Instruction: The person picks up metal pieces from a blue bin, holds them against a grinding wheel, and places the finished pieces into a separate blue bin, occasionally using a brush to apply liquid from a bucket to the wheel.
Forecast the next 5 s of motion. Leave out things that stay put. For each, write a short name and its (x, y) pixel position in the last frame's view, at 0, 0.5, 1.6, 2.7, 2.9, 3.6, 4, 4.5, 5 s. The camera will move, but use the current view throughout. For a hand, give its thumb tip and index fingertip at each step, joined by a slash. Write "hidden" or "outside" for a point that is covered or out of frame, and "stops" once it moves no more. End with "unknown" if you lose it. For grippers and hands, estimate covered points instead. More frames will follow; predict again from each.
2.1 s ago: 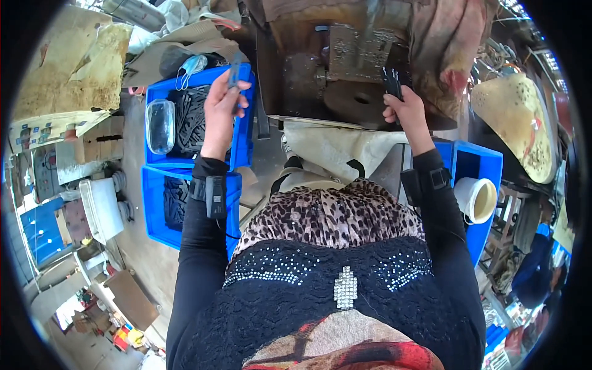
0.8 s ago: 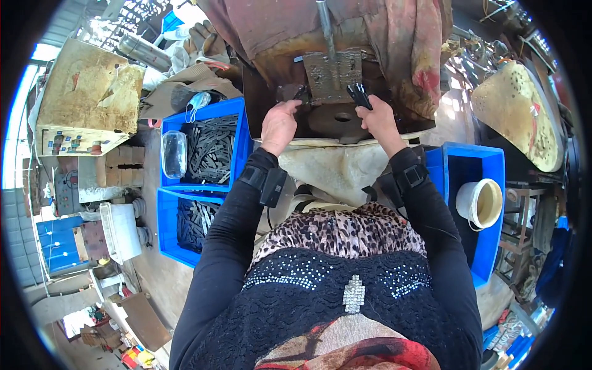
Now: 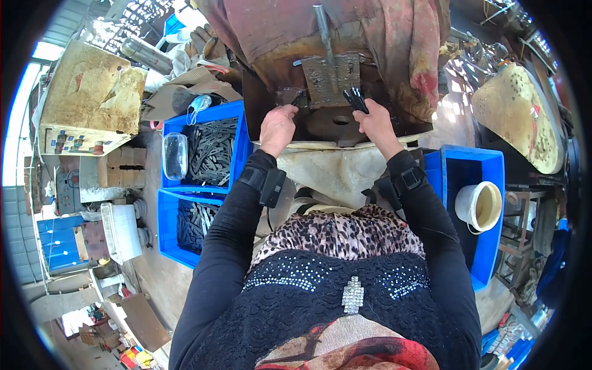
bunch of dark metal strips: (356, 101) (356, 104) (351, 35) (314, 3) (314, 3) (313, 1) outside (339, 112) (337, 190)
hinged metal clamp with lever handle: (331, 79) (331, 79) (331, 79) (333, 78) (333, 78) (334, 78) (332, 78) (332, 93) (341, 116)
dark flat metal strip: (297, 99) (298, 99) (296, 103) (305, 109) (306, 109) (303, 108) (297, 101) (284, 74) (304, 89)
left hand: (287, 116)/(295, 111) (289, 116)/(296, 111) (291, 116)/(295, 113) (296, 126)/(301, 122) (296, 126)/(301, 122) (293, 124)/(300, 120) (290, 118)/(296, 113) (278, 98)/(286, 88) (301, 106)/(303, 102)
right hand: (354, 115)/(361, 115) (359, 117)/(363, 115) (341, 45)/(347, 41) (311, 10)/(319, 8) (310, 10)/(319, 9) (310, 9)/(317, 7) (307, 10)/(321, 5) (334, 116)/(336, 104) (348, 191)/(342, 181)

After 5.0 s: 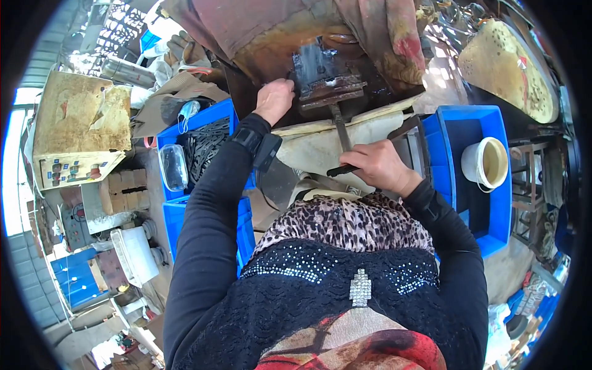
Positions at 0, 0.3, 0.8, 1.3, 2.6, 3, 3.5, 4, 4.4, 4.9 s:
bunch of dark metal strips: (342, 170) (358, 113) (359, 84) (348, 81) (346, 165) (339, 75) outside outside (346, 46) (364, 69)
hinged metal clamp with lever handle: (332, 96) (328, 96) (328, 96) (328, 96) (330, 95) (311, 77) (318, 58) stops
dark flat metal strip: (290, 78) hidden hidden hidden (314, 85) hidden hidden hidden hidden hidden
dark flat metal strip: hidden (312, 77) (308, 66) (343, 80) hidden hidden hidden hidden hidden hidden
left hand: (290, 95)/(291, 91) (290, 96)/(289, 95) (300, 94)/(296, 97) (322, 106)/(322, 100) (290, 93)/(302, 85) (280, 106)/(283, 97) (289, 109)/(289, 104) (290, 112)/(290, 110) (286, 109)/(287, 107) (285, 107)/(285, 106)
right hand: (353, 170)/(345, 161) (354, 141)/(350, 127) (351, 88)/(346, 83) (341, 79)/(339, 76) (350, 171)/(346, 162) (330, 88)/(331, 74) outside outside (344, 54)/(341, 52) (361, 77)/(358, 74)

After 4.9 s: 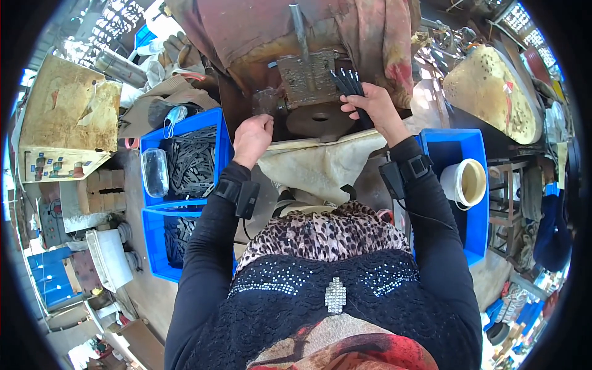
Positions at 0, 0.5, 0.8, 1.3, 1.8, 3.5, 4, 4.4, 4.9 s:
bunch of dark metal strips: (352, 90) (355, 84) (344, 95) (361, 92) (366, 93) (360, 98) stops
dark flat metal strip: hidden hidden hidden hidden hidden (200, 186) (184, 171) (263, 100) (292, 109)
left hand: (271, 121)/(271, 119) (268, 120)/(267, 118) (269, 120)/(268, 123) (251, 132)/(255, 125) (192, 170)/(191, 164) (191, 186)/(190, 184) (184, 170)/(186, 165) (256, 122)/(258, 114) (278, 125)/(279, 115)
right hand: (349, 97)/(346, 94) (348, 92)/(346, 88) (346, 104)/(345, 100) (360, 104)/(362, 105) (365, 104)/(367, 107) (359, 108)/(365, 111) stops

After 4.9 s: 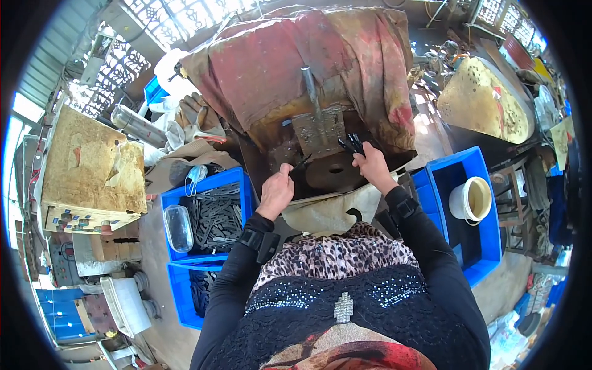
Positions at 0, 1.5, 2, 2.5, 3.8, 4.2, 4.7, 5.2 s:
bunch of dark metal strips: (353, 146) (352, 147) (352, 147) (352, 148) (317, 55) (309, 60) (312, 59) (312, 54)
right hand: (356, 154)/(363, 156) (354, 157)/(361, 157) (354, 158)/(361, 157) (354, 158)/(360, 157) (312, 64)/(321, 60) (303, 70)/(313, 66) stops

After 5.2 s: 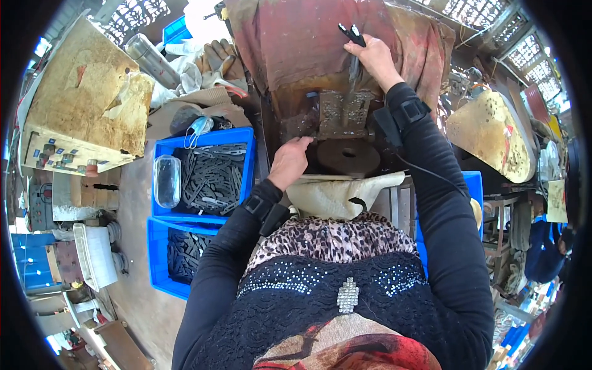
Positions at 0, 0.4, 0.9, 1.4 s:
bunch of dark metal strips: (354, 36) (375, 100) (367, 202) (369, 186)
hinged metal clamp with lever handle: (345, 113) (343, 122) (349, 143) (348, 149)
dark flat metal strip: (314, 137) (305, 120) (312, 124) hidden
left hand: (301, 152)/(310, 141) (294, 145)/(303, 132) (305, 139)/(311, 132) (307, 145)/(303, 145)
right hand: (345, 47)/(353, 46) (365, 113)/(370, 108) (355, 213)/(361, 201) (362, 199)/(361, 191)

